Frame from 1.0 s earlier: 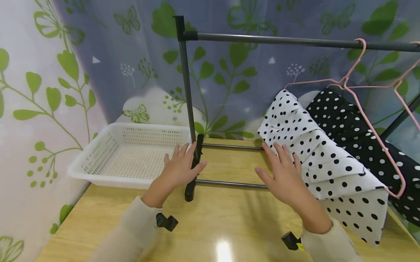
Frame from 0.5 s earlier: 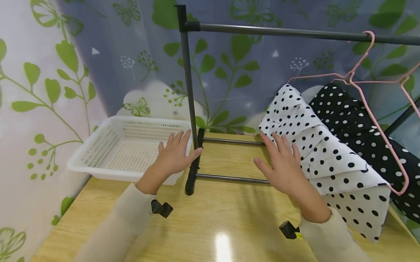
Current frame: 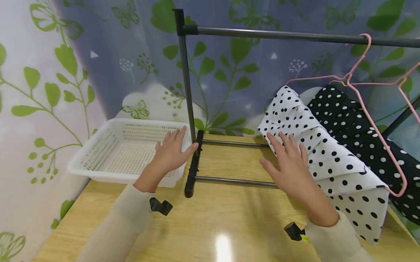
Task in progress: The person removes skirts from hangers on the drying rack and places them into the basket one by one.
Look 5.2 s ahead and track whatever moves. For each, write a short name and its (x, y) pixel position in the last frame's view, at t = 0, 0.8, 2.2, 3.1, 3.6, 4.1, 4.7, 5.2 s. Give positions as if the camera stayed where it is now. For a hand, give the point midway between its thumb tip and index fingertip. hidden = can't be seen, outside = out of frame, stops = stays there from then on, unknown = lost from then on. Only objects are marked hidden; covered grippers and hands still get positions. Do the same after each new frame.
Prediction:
left hand: (193, 134) (191, 120) (190, 100) (189, 87) (192, 86) (194, 85) (194, 94) (193, 99)
right hand: (261, 144) (271, 148) (296, 135) (309, 126) (314, 125) (314, 124) (316, 126) (321, 121)

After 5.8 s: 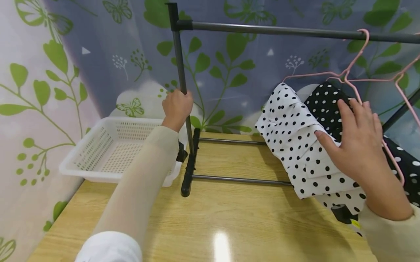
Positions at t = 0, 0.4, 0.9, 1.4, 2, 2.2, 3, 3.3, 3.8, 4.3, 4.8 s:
pink wire hanger: (345, 77) (345, 77) (345, 77) (345, 77) (343, 78) (344, 78) (341, 78) (341, 78) (342, 78) (340, 79) (337, 78)
right hand: (325, 116) (332, 113) (345, 111) (353, 110) (352, 121) (353, 123) (338, 129) (331, 132) (331, 133) (332, 131) (330, 130)

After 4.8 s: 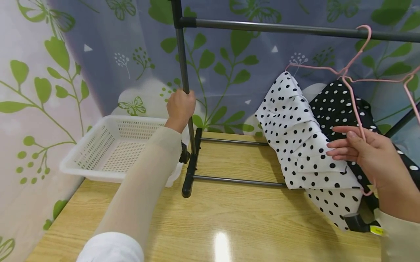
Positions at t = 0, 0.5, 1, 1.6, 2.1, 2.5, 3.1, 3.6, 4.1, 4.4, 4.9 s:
white polka-dot skirt: (305, 146) (301, 139) (304, 134) (304, 133) (303, 132) (304, 133) (302, 134) (300, 136) (297, 137) stops
pink wire hanger: (343, 75) (348, 66) (350, 65) (350, 64) (350, 63) (351, 63) (346, 65) (340, 68) (336, 70) stops
left hand: (191, 98) (191, 98) (193, 99) (201, 92) (207, 88) (210, 84) (211, 84) stops
right hand: (333, 129) (332, 126) (334, 128) (335, 129) (336, 129) (335, 129) (333, 130) (330, 132) (326, 134) stops

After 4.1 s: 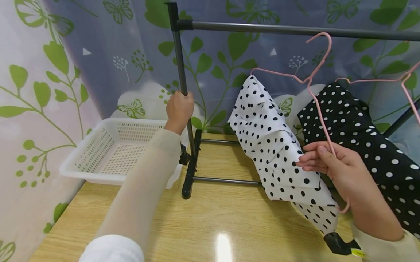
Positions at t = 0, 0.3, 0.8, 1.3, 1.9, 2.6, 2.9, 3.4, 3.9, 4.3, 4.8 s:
white polka-dot skirt: (278, 153) (279, 152) (278, 153) (275, 154) (270, 156) (267, 156) (264, 157) (260, 154) (262, 152) (259, 154) (258, 153)
pink wire hanger: (307, 83) (308, 83) (306, 84) (303, 86) (298, 92) (294, 93) (290, 94) (286, 92) (286, 91) (280, 92) (280, 93)
left hand: (189, 100) (190, 99) (191, 99) (191, 99) (191, 99) (191, 99) (190, 99) (191, 99) (191, 99) (195, 97) (191, 86)
right hand: (306, 148) (306, 146) (305, 147) (302, 149) (296, 154) (294, 158) (290, 159) (288, 159) stops

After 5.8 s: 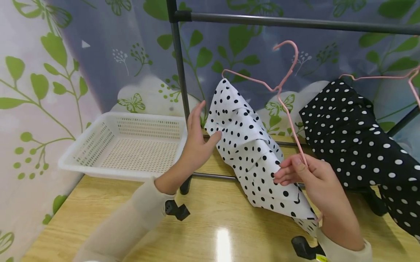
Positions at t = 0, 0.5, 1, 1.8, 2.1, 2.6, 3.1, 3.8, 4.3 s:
pink wire hanger: (278, 90) (278, 90) (278, 91) (279, 90) (283, 87) (285, 86) (288, 85) stops
left hand: (212, 117) (214, 130) (214, 136) (214, 147) (216, 149) (221, 149) (225, 147) (212, 143) (223, 150)
right hand: (283, 160) (285, 162) (285, 162) (284, 161) (286, 162) (290, 165) (292, 164) (292, 162) (292, 161)

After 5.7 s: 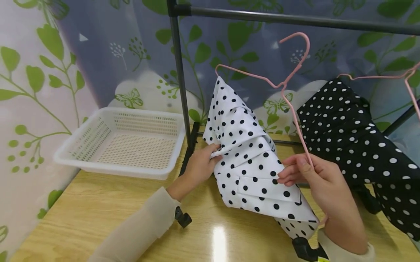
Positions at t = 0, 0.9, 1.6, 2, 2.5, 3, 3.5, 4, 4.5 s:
white polka-dot skirt: (247, 158) (245, 159) (243, 158) (241, 159) (239, 163) (239, 167) (239, 170) (232, 159) (231, 155)
pink wire hanger: (282, 87) (281, 89) (286, 91) (287, 90) (285, 90) (281, 92) (279, 94) (282, 97) (283, 101)
left hand: (222, 152) (218, 154) (213, 151) (210, 151) (210, 158) (210, 172) (208, 168) (198, 154) (193, 139)

